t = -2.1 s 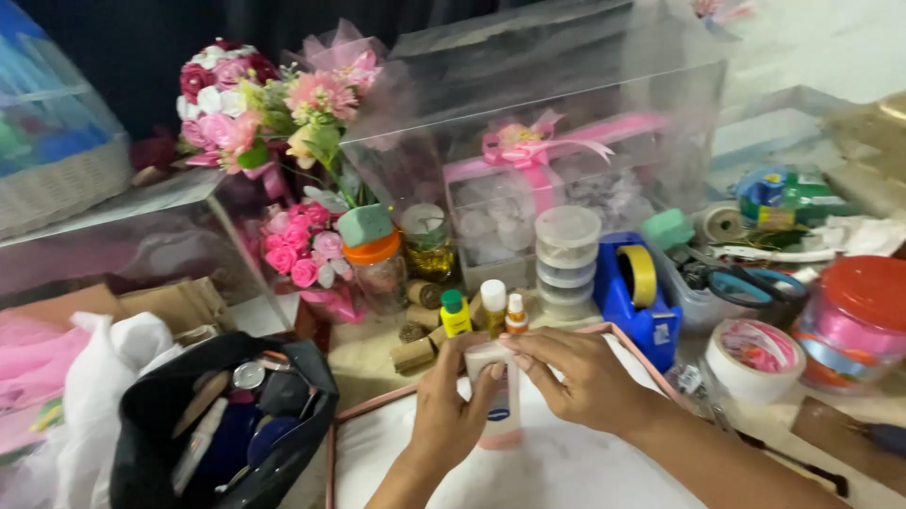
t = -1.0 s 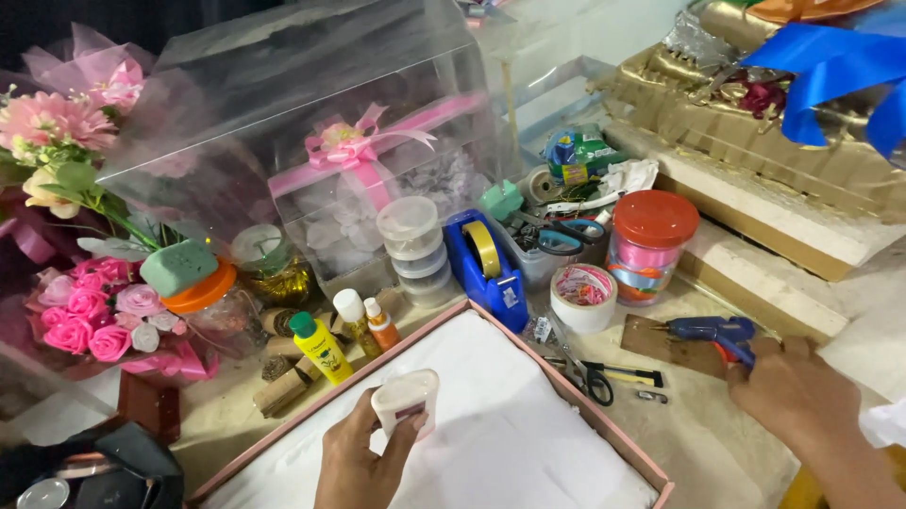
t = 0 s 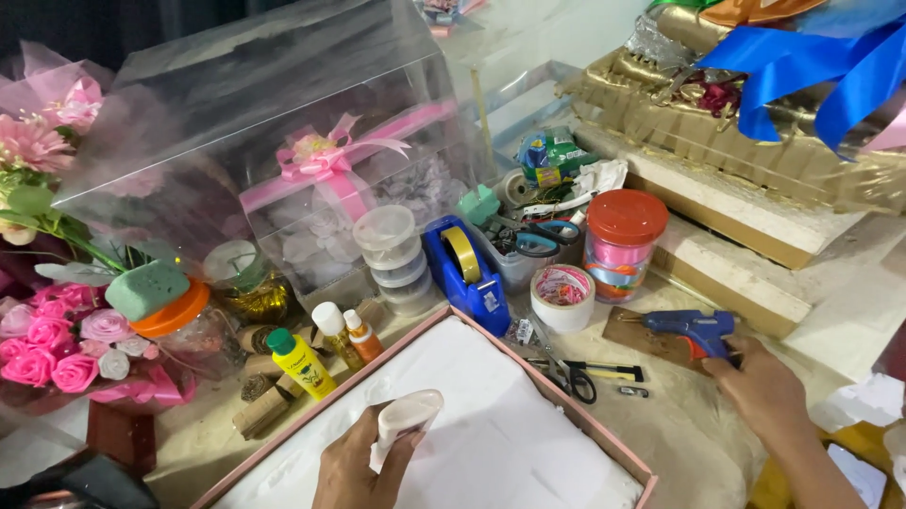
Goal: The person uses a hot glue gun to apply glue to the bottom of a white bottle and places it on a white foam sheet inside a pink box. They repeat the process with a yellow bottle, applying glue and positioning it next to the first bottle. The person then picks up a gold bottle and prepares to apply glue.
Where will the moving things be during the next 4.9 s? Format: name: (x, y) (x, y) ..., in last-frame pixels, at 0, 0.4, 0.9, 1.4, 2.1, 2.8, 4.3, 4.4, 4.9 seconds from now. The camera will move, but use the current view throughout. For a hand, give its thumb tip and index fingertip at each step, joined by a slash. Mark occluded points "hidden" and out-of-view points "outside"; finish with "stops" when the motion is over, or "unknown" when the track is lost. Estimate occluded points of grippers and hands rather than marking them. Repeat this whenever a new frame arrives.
white lotion bottle with pink cap: (405, 423) (402, 423) (423, 428) (484, 457) (469, 465) (479, 452) stops
blue hot glue gun: (694, 328) (705, 319) (715, 334) (679, 410) (691, 418) (622, 467) (624, 460) (626, 459) (630, 451)
left hand: (415, 431)/(407, 407) (414, 432)/(407, 405) (427, 439)/(419, 410) (471, 458)/(466, 437) (451, 462)/(462, 431) (463, 452)/(460, 431) (452, 449)/(453, 426) stops
right hand: (708, 358)/(729, 342) (712, 354)/(728, 345) (739, 364)/(746, 355) (688, 445)/(681, 459) (696, 451)/(678, 434) (620, 482)/(629, 489) (618, 481)/(640, 489) (621, 479)/(646, 487) (627, 473)/(636, 472)

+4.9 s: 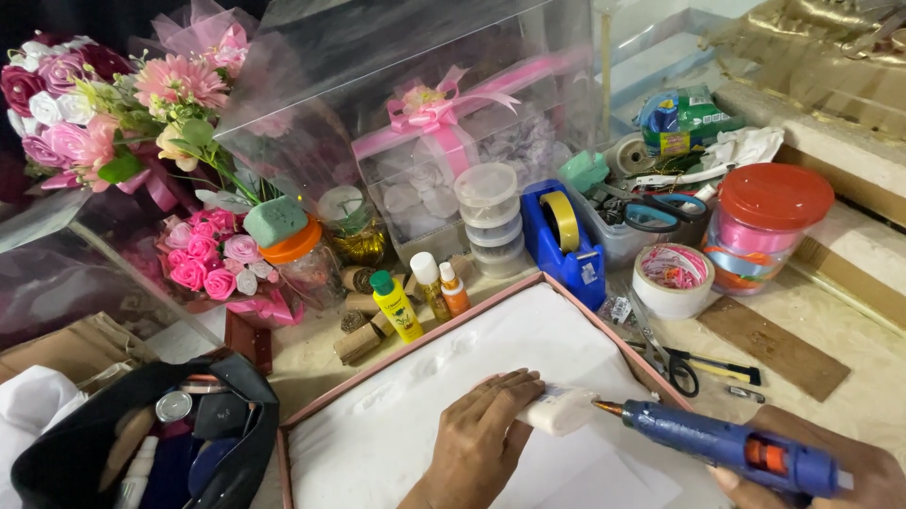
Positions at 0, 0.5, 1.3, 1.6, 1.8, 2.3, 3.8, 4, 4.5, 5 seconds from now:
white lotion bottle with pink cap: (555, 410) (554, 411) (552, 410) (542, 402) (541, 399) (535, 390) (430, 346) (361, 363) (308, 386) (336, 408)
blue hot glue gun: (732, 448) (709, 462) (720, 432) (829, 337) (821, 342) (808, 337) (761, 353) hidden hidden hidden
left hand: (536, 406)/(539, 387) (534, 408)/(538, 387) (534, 410)/(537, 385) (523, 400)/(530, 377) (519, 399)/(527, 376) (505, 384)/(516, 366) (377, 379)/(378, 342) (325, 362)/(316, 325) (279, 411)/(282, 376) (285, 446)/(307, 438)
right hand: (723, 470)/(735, 472) (703, 480)/(703, 458) (710, 460)/(700, 428) (831, 382)/(836, 397) (817, 367)/(824, 376) (837, 349)/(852, 332) (471, 354)/(469, 353) (398, 390)/(416, 376) (357, 368)/(337, 356) (363, 320)/(355, 321)

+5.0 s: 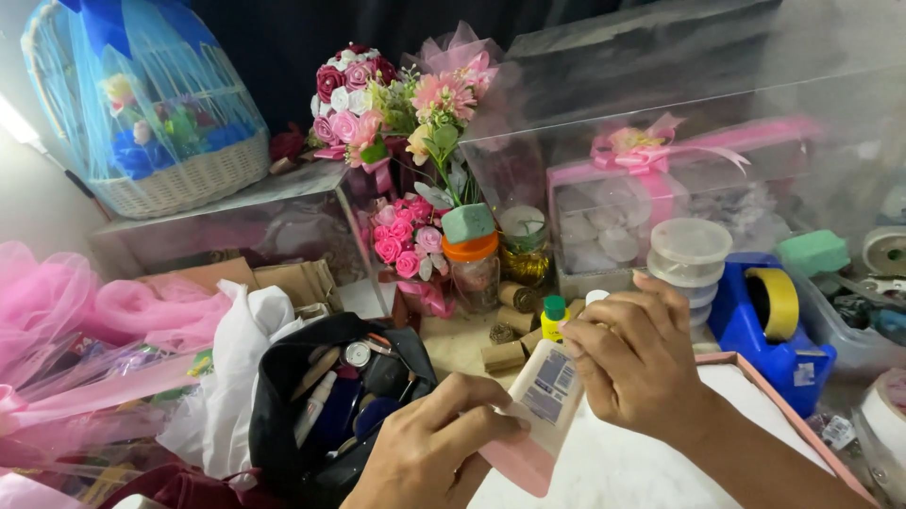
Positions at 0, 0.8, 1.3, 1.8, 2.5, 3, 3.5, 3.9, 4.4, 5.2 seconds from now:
white lotion bottle with pink cap: (541, 410) (512, 381) (503, 378) (509, 384) (514, 388) (512, 391) (515, 395) (514, 395) (525, 399) (539, 404)
left hand: (491, 427)/(516, 428) (503, 388)/(485, 371) (488, 385)/(472, 366) (499, 387)/(478, 372) (501, 388)/(485, 371) (498, 391)/(484, 374) (493, 393)/(505, 350) (494, 386)/(498, 355) (508, 387)/(520, 347) (500, 393)/(535, 360)
right hand: (578, 336)/(570, 334) (529, 389)/(519, 376) (577, 414)/(563, 400) (585, 407)/(578, 412) (596, 409)/(566, 412) (596, 410)/(580, 417) (594, 411)/(566, 417) (594, 412)/(590, 423) (599, 415)/(590, 425) (588, 410)/(582, 421)

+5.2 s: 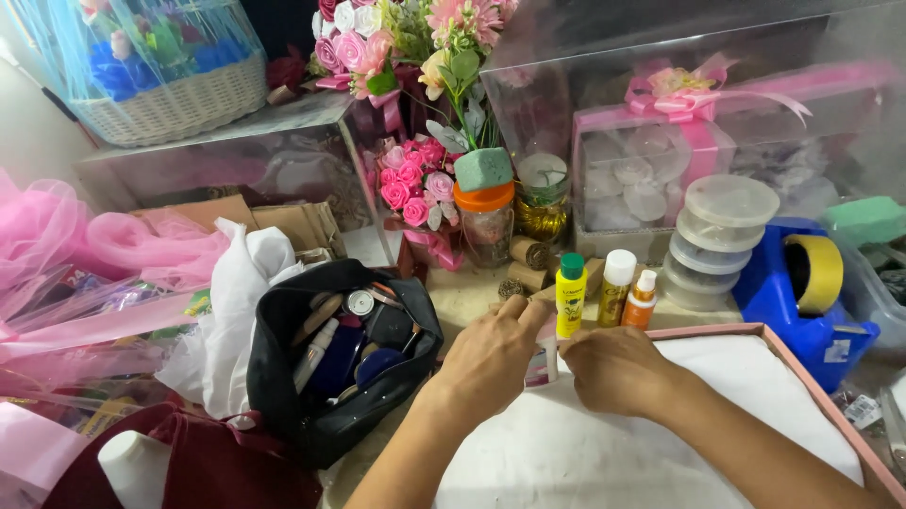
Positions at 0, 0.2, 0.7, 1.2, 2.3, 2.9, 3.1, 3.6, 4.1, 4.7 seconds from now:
left hand: (504, 347)/(543, 317) (506, 344)/(535, 322) (524, 346)/(529, 336) (522, 347)/(522, 339) (530, 371)/(518, 316) (500, 412)/(481, 396) (552, 471)/(541, 431) (559, 471)/(555, 468) (568, 490)/(561, 484) (570, 494)/(564, 484)
right hand: (594, 369)/(586, 380) (574, 310)/(566, 317) (475, 335)/(464, 277) (482, 322)/(496, 310) (581, 374)/(584, 373) (637, 345)/(642, 339) (646, 353)/(624, 345) (632, 369)/(623, 374) (621, 380)/(610, 373) (593, 399)/(573, 378)

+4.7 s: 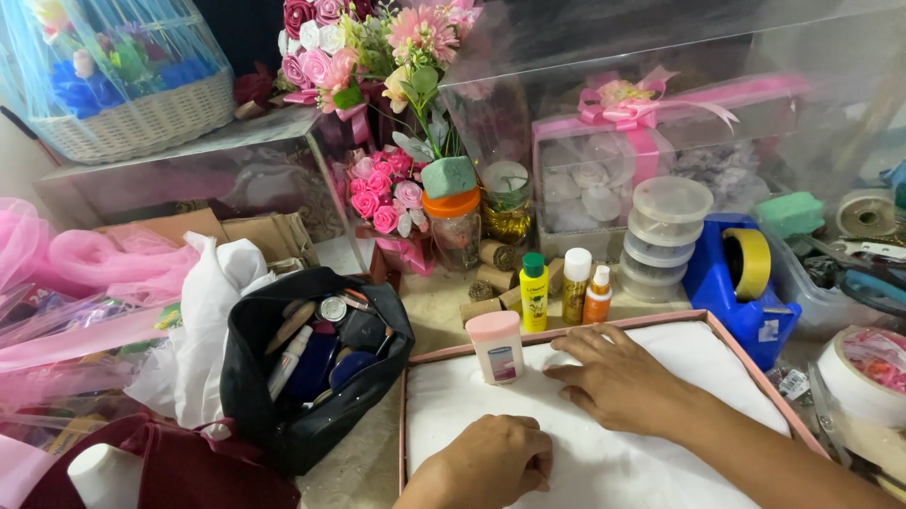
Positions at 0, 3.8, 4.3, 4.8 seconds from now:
yellow bottle with green cap: (534, 294) (562, 339) (557, 332) (556, 330)
right hand: (564, 391)/(545, 373) (574, 319)/(558, 320) (568, 322)/(542, 279) (681, 365)/(648, 309)

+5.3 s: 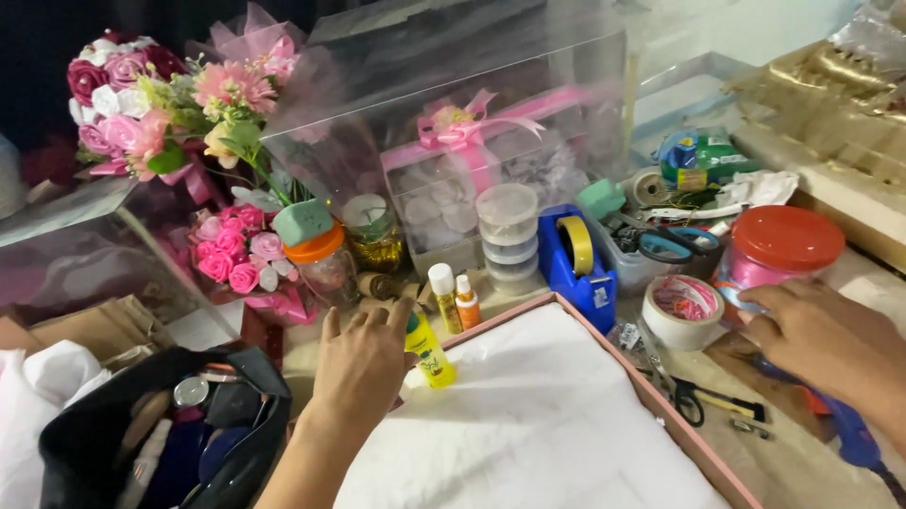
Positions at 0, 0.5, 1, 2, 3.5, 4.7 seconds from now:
yellow bottle with green cap: (428, 352) (445, 349) (492, 393) (498, 394) (500, 398) (503, 370)
piece of clear tape: hidden hidden hidden hidden (605, 281) (596, 301)
left hand: (411, 360)/(407, 297) (441, 358)/(431, 316) (464, 394)/(443, 397) (472, 414)/(461, 399) (472, 420)/(464, 403) (496, 394)/(482, 357)
right hand: (758, 318)/(744, 296) (632, 304)/(627, 301) (603, 273)/(610, 291) (601, 266)/(602, 261) (601, 288)/(616, 306) (599, 312)/(600, 323)

